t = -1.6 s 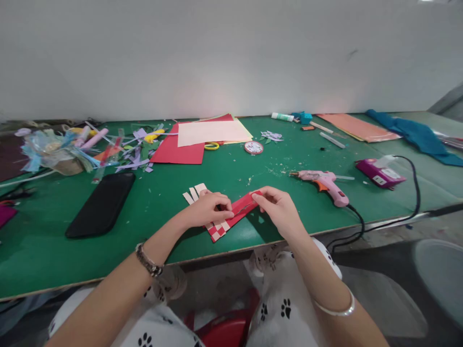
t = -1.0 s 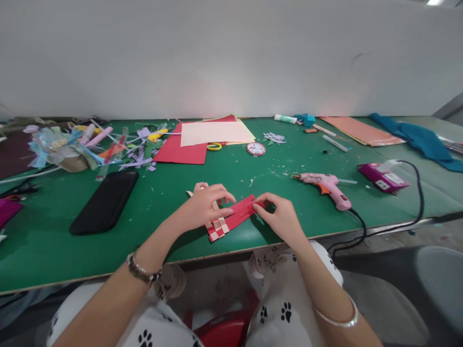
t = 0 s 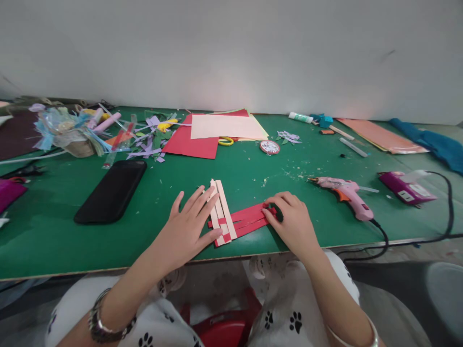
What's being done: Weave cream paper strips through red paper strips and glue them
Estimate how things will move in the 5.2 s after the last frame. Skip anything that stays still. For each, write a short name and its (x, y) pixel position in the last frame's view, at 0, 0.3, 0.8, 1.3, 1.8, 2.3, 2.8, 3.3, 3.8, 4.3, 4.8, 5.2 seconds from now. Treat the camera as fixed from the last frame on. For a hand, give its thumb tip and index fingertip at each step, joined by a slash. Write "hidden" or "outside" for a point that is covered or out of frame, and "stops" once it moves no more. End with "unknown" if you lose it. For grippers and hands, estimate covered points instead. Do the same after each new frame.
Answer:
left hand: (223, 229)/(221, 198) (222, 232)/(215, 200) (232, 231)/(227, 204) (227, 233)/(224, 200) (223, 233)/(231, 205) (230, 236)/(231, 205) (234, 241)/(233, 208) (235, 239)/(234, 208) (234, 250)/(241, 216) (231, 246)/(235, 218) (225, 238)/(229, 214) (225, 238)/(232, 216)
right hand: (266, 207)/(264, 207) (242, 222)/(235, 213) (243, 215)/(241, 215) (245, 217)/(242, 221) (237, 213)/(234, 213) (240, 206)/(249, 219) (244, 233)/(237, 226) (242, 234)/(237, 233) (242, 227)/(236, 228) (242, 227)/(234, 228) (243, 227)/(237, 229) (244, 227)/(239, 226)

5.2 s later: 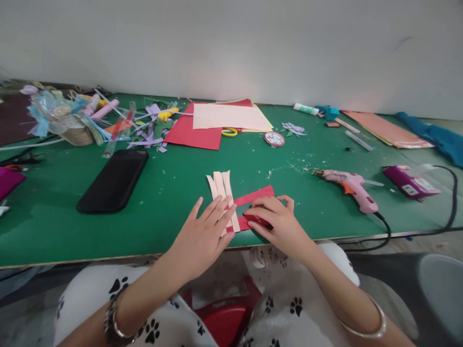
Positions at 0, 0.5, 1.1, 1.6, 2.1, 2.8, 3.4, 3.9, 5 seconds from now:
left hand: (231, 229)/(238, 207) (232, 229)/(236, 207) (232, 228)/(236, 204) (232, 230)/(236, 206) (232, 230)/(235, 207) (237, 221)/(230, 201) (226, 230)/(224, 207) (227, 230)/(231, 200) (224, 232)/(230, 210)
right hand: (250, 218)/(245, 218) (247, 216)/(243, 218) (246, 206)/(244, 216) (244, 210)/(238, 212) (246, 214)/(241, 218) (246, 219)/(243, 223) (237, 228)/(234, 201) (237, 228)/(232, 214) (234, 233)/(231, 215)

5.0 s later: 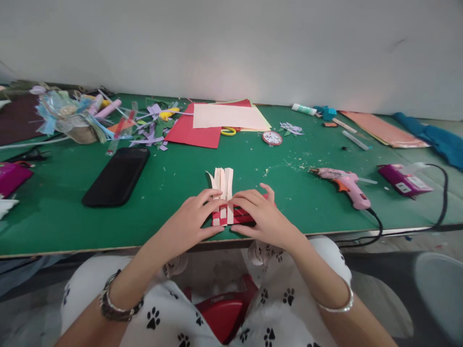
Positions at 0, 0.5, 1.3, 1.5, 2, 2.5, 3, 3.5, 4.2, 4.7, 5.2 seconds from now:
pink hot glue gun: (346, 182) (346, 182) (346, 182) (346, 182) (346, 182) (346, 182) (346, 182) (346, 182) (346, 182) (346, 181) (357, 172)
left hand: (222, 226)/(228, 205) (220, 226)/(225, 214) (232, 222)/(234, 198) (225, 216)/(220, 189) (216, 207)/(221, 205) (229, 211)/(225, 216) (228, 218)/(231, 211) (230, 218)/(230, 211) (230, 219)/(234, 208) (227, 220)/(229, 209) (228, 221)/(228, 209)
right hand: (231, 226)/(228, 209) (230, 224)/(227, 216) (231, 223)/(229, 216) (231, 223)/(227, 214) (232, 223)/(228, 212) (233, 223)/(227, 205) (234, 225)/(230, 199) (251, 201)/(247, 207) (246, 185)/(240, 189) (352, 189)/(364, 189) (353, 188)/(352, 184)

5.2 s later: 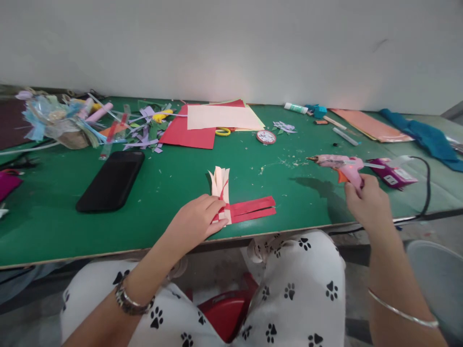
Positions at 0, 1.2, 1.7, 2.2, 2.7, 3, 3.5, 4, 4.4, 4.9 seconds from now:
pink hot glue gun: (346, 167) (265, 192) (267, 191) (279, 188) (297, 187) (307, 187) (334, 181) stops
right hand: (343, 182)/(342, 178) (268, 210)/(274, 194) (277, 207)/(276, 194) (288, 206)/(288, 192) (305, 206)/(307, 195) (310, 206)/(316, 193) (326, 197)/(335, 189) (271, 181)/(272, 164) (219, 182)/(207, 184) (254, 186)/(249, 183)

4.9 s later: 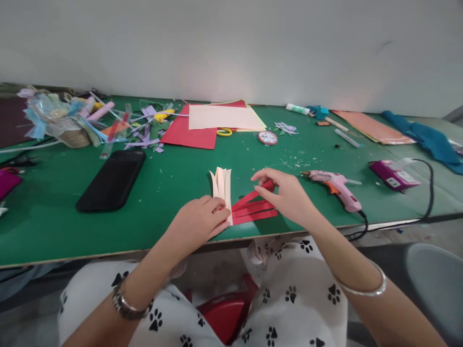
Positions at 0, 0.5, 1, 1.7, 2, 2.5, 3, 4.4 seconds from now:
left hand: (227, 220)/(224, 218) (233, 253)/(234, 217) (232, 253)/(233, 219) stops
right hand: (257, 187)/(252, 184) (272, 194)/(266, 192) (275, 195)/(270, 187) (272, 198)/(265, 193) (271, 197)/(265, 194) (296, 195)/(288, 190) (241, 220)/(240, 209) (268, 210)/(265, 207)

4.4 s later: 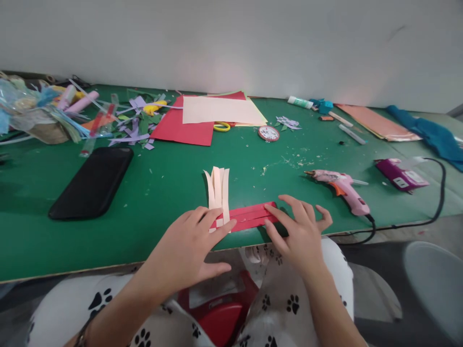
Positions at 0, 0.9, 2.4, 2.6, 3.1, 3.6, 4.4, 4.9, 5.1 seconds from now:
red and cream woven paper strips: (231, 209) (231, 210) (235, 195) (237, 187) (249, 169) (230, 146) (152, 73) (242, 200) (232, 201)
left hand: (226, 264)/(231, 225) (226, 263)/(232, 225) (214, 198)/(208, 174) (212, 192)/(206, 168) (216, 171)/(210, 135) (195, 148)/(185, 108) unknown
right hand: (269, 216)/(266, 211) (275, 213)/(267, 210) (262, 198)/(257, 176) (280, 187)/(275, 174) (271, 202)/(259, 196) (280, 192)/(269, 198) (301, 182)/(290, 179) (281, 187)/(275, 151) (245, 185)/(235, 173)

